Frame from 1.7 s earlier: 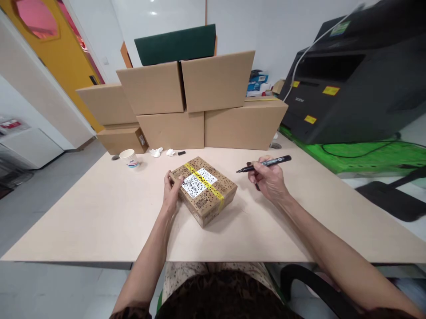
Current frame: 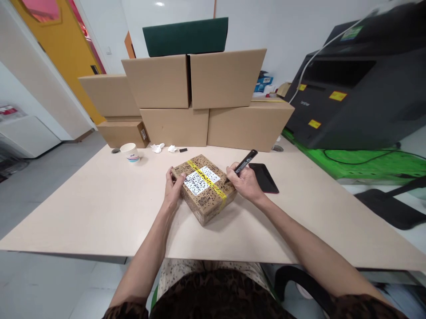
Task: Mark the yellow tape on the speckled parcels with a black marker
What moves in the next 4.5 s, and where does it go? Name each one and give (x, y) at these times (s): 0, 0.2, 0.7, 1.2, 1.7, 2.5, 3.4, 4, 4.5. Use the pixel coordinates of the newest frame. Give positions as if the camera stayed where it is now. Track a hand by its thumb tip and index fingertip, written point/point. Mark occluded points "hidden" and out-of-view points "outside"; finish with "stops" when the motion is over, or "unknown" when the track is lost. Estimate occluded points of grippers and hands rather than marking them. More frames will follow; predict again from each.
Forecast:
black marker pen: (242, 165) (239, 168) (243, 173) (236, 177) (236, 170) (230, 168) (228, 167) (243, 181) (237, 197)
right hand: (225, 169)/(233, 179) (225, 171)/(232, 180) (224, 175)/(233, 184) (217, 180)/(227, 188) (217, 175)/(225, 183) (216, 171)/(224, 178) (215, 168)/(222, 176) (240, 179)/(237, 178) (247, 178)/(253, 168)

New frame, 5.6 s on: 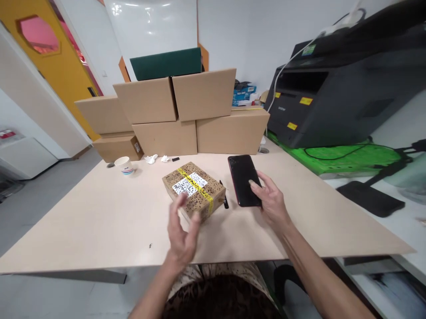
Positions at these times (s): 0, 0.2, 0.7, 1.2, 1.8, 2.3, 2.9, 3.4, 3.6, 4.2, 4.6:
speckled cardboard parcel with yellow tape: (194, 189) (194, 189) (194, 189) (194, 189) (194, 189) (194, 189) (194, 189) (194, 189) (194, 189) (184, 183) (189, 187)
black marker pen: (224, 197) (224, 197) (224, 197) (224, 197) (224, 197) (224, 197) (224, 197) (222, 192) (227, 185) hidden hidden
black smartphone with red edge: (245, 181) (233, 198) (223, 204) (217, 200) (238, 186) (246, 181) stops
left hand: (195, 212)/(180, 192) (228, 228)/(223, 206) (227, 222)/(226, 210) (220, 219)/(219, 208) (221, 228)/(214, 208) (220, 236)/(213, 216) (219, 236)/(213, 218) (202, 236)/(198, 217) (190, 231)/(185, 215) (164, 192)/(158, 182) (163, 172)/(166, 165)
right hand: (251, 184)/(253, 172) (239, 201)/(238, 185) (228, 206)/(225, 190) (223, 204)/(220, 188) (247, 187)/(248, 182) (250, 177)/(254, 178) (239, 187)/(253, 179) (225, 196)/(226, 195) (231, 190)/(231, 189) (222, 164)/(206, 170) (225, 159)/(209, 162)

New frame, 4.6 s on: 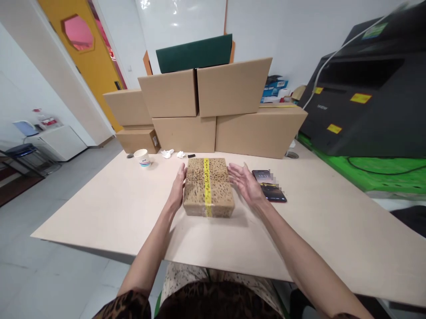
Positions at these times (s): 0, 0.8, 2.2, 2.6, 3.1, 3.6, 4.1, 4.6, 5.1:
speckled cardboard parcel with yellow tape: (208, 187) (212, 175) (217, 176) (217, 164) (219, 179) (212, 172) (212, 170) (223, 176) (222, 173)
left hand: (178, 167)/(182, 160) (193, 181)/(204, 179) (191, 177)/(198, 175) (196, 186)/(191, 170) (179, 177)/(189, 173) (191, 184)/(190, 170) (184, 180)/(190, 171) (199, 186)/(197, 174) (200, 186)/(206, 177)
right hand: (247, 160)/(228, 161) (230, 178)/(232, 176) (242, 169)/(235, 174) (252, 167)/(242, 166) (252, 168)/(240, 169) (244, 171)/(236, 170) (246, 170)/(238, 171) (246, 170)/(234, 174) (238, 175)/(233, 175)

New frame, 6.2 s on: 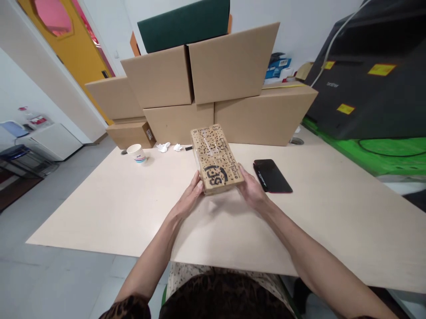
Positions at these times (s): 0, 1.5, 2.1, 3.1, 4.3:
speckled cardboard parcel with yellow tape: (216, 160) (223, 164) (223, 159) (216, 170) (216, 165)
left hand: (201, 182)/(203, 168) (199, 180)/(189, 164) (201, 167)/(199, 155) unknown
right hand: (238, 165)/(227, 164) (245, 164)/(240, 168) (244, 163)/(241, 164) (231, 176)/(239, 159) (241, 171)/(247, 155)

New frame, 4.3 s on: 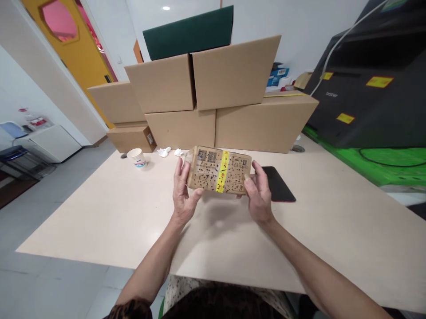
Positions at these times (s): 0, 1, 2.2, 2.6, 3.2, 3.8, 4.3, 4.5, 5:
speckled cardboard parcel with yellow tape: (219, 172) (211, 185) (246, 188) (219, 169) (217, 176) (225, 178) (226, 184) (225, 184) (210, 182)
left hand: (203, 189)/(188, 163) (181, 169)/(180, 166) (232, 225)/(225, 193) unknown
right hand: (245, 179)/(250, 163) (245, 172)/(242, 175) unknown

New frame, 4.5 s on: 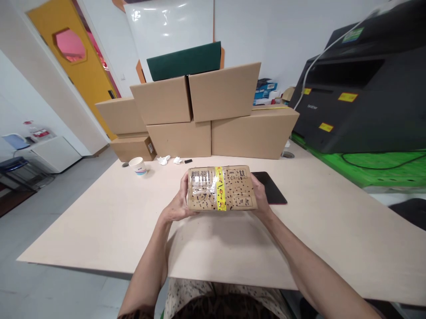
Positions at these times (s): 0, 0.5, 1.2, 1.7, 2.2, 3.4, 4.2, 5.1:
speckled cardboard parcel with yellow tape: (221, 188) (208, 187) (216, 188) (202, 193) (202, 190) (218, 196) (219, 200) (215, 201)
black marker pen: (244, 182) (244, 182) (244, 182) (244, 182) (244, 182) (269, 171) (201, 186) (185, 189)
left hand: (203, 213)/(193, 170) (189, 182)/(188, 171) (196, 182)/(189, 176) (185, 178)/(182, 175) (229, 214)/(222, 198) (209, 200)/(194, 177) (216, 210)/(205, 180) (218, 211)/(207, 180)
right hand: (247, 177)/(236, 173) (236, 179)/(228, 176) (237, 179)/(234, 181) (230, 185)/(229, 191) (245, 188)/(246, 185) (263, 167)/(256, 167) (213, 184)/(221, 187) (210, 189)/(218, 196)

